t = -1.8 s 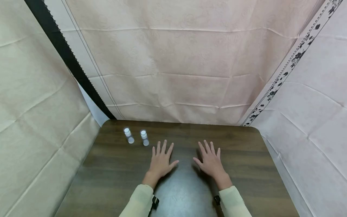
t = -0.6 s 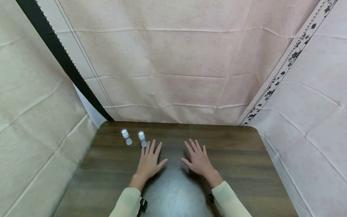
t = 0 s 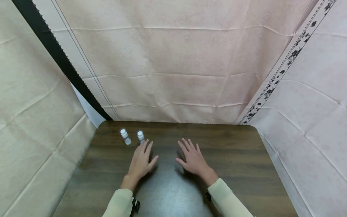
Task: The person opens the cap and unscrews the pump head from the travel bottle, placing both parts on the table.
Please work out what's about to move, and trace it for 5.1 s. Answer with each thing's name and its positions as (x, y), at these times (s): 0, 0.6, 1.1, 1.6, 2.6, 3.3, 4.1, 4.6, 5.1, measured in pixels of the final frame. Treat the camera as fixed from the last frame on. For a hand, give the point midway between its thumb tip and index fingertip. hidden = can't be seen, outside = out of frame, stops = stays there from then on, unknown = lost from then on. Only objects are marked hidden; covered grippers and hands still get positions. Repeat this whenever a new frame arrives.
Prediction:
clear travel bottle: (142, 140) (142, 140) (142, 140) (142, 140) (145, 140) (154, 141) (169, 143) (177, 145) (180, 146)
clear plastic cap: (140, 133) (140, 133) (140, 133) (140, 133) (145, 133) (157, 133) (177, 137) (187, 143) (191, 145)
white pump head: (140, 136) (140, 136) (140, 136) (140, 135) (145, 135) (156, 135) (175, 139) (184, 143) (187, 145)
left hand: (154, 149) (142, 145) (141, 139) (142, 136) (146, 139) (156, 139) (170, 143) (177, 145) (179, 146)

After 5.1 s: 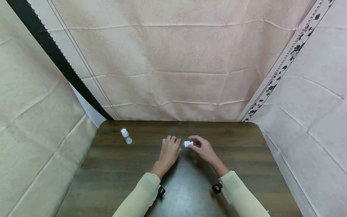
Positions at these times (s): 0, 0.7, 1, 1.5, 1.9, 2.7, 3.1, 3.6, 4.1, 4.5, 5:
clear travel bottle: (181, 145) (183, 145) (183, 146) (179, 147) (174, 146) (173, 148) (172, 149) (172, 150) (172, 150) (173, 150) (175, 150)
clear plastic cap: (192, 143) (194, 144) (194, 144) (196, 145) (198, 142) (202, 139) (199, 138) stops
white pump head: (188, 144) (190, 145) (190, 145) (187, 146) (182, 144) (181, 145) (180, 146) (180, 146) (180, 147) (181, 147) (184, 147)
left hand: (180, 145) (181, 145) (182, 146) (180, 147) (175, 146) (174, 147) (174, 148) (173, 149) (174, 149) (175, 149) (177, 149)
right hand: (187, 141) (189, 143) (189, 144) (193, 144) (196, 141) (197, 138) (196, 138) (195, 139) (193, 139) (193, 138) (196, 138)

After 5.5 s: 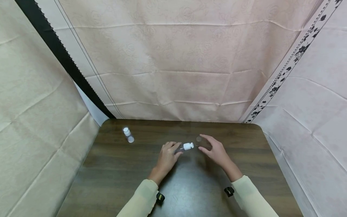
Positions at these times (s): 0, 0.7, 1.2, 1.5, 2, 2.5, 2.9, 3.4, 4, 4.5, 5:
clear travel bottle: (180, 148) (187, 149) (189, 150) stops
white pump head: (188, 146) (194, 148) stops
left hand: (181, 148) (186, 148) (187, 149) stops
right hand: (198, 142) (192, 146) (192, 148) (192, 150) (192, 150) (194, 146) (193, 148) (193, 150) (193, 146) (193, 149) (193, 149)

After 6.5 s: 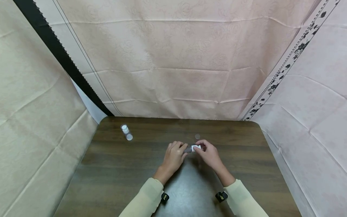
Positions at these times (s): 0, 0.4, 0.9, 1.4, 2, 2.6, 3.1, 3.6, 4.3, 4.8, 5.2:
clear travel bottle: (188, 149) (188, 149) (187, 149) (187, 148) (184, 147) (180, 146) (179, 146) (179, 146) (179, 143) (180, 139) (182, 135)
white pump head: (196, 148) (195, 147) (195, 146) (195, 144) (203, 139) stops
left hand: (187, 149) (187, 149) (187, 149) (187, 148) (184, 146) (180, 146) (179, 146) (179, 146) (180, 143) (182, 139) (183, 134)
right hand: (194, 146) (193, 146) (193, 146) (195, 144) (203, 139) (206, 137) (206, 138) (205, 139) (207, 139) (208, 139) (207, 144)

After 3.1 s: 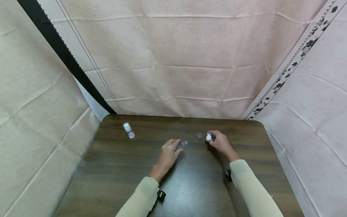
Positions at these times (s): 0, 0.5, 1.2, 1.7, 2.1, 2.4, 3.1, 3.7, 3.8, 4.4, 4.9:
clear travel bottle: (181, 145) (181, 146) (181, 143) (182, 138) (184, 134) stops
left hand: (180, 145) (181, 145) (182, 142) (184, 137) (185, 133) (186, 132) (186, 133) (182, 132) (179, 132) (169, 133) (157, 137)
right hand: (208, 137) (207, 138) (209, 138) (211, 138) (209, 144) (205, 150) (202, 158) (200, 156) (199, 155) (189, 148) (179, 147)

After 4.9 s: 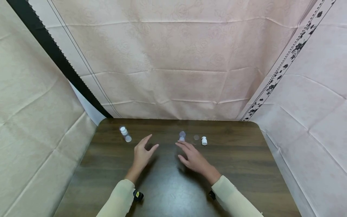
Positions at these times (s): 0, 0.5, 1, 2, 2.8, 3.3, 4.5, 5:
clear travel bottle with white pump and cap: (125, 134) (125, 134) (125, 134) (126, 134) (125, 134) (128, 136) (153, 143) (166, 145)
left hand: (154, 139) (141, 144) (129, 144) (124, 135) (126, 135) (129, 137) (153, 145) (164, 147)
right hand: (176, 149) (168, 149) (163, 151) (155, 153) (157, 153) (160, 151) (183, 146) (190, 145)

